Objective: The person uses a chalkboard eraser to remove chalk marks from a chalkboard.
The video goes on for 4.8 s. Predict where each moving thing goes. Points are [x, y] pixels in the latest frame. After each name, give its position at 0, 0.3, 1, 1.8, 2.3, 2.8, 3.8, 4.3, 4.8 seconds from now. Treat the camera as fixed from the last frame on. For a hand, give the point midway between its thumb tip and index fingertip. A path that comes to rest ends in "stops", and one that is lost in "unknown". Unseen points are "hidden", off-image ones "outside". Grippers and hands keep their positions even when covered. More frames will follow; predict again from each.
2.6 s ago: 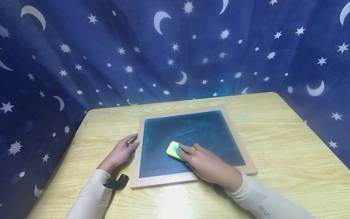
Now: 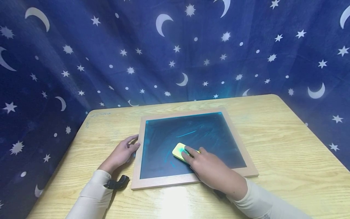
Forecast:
yellow chalkboard eraser: [184, 153] [184, 152] [193, 139] [202, 132] [201, 132] [197, 133] [184, 142] stops
right hand: [189, 159] [188, 157] [198, 143] [207, 135] [207, 134] [202, 137] [189, 148] stops

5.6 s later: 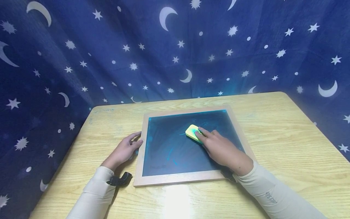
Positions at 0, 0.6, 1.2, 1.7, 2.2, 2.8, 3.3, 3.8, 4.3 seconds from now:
yellow chalkboard eraser: [196, 134] [204, 129] [200, 131] [181, 142] [178, 145] [189, 138] [217, 128] [242, 125] [256, 125]
right hand: [202, 139] [209, 135] [206, 136] [187, 147] [184, 151] [194, 145] [222, 136] [245, 131] [258, 129]

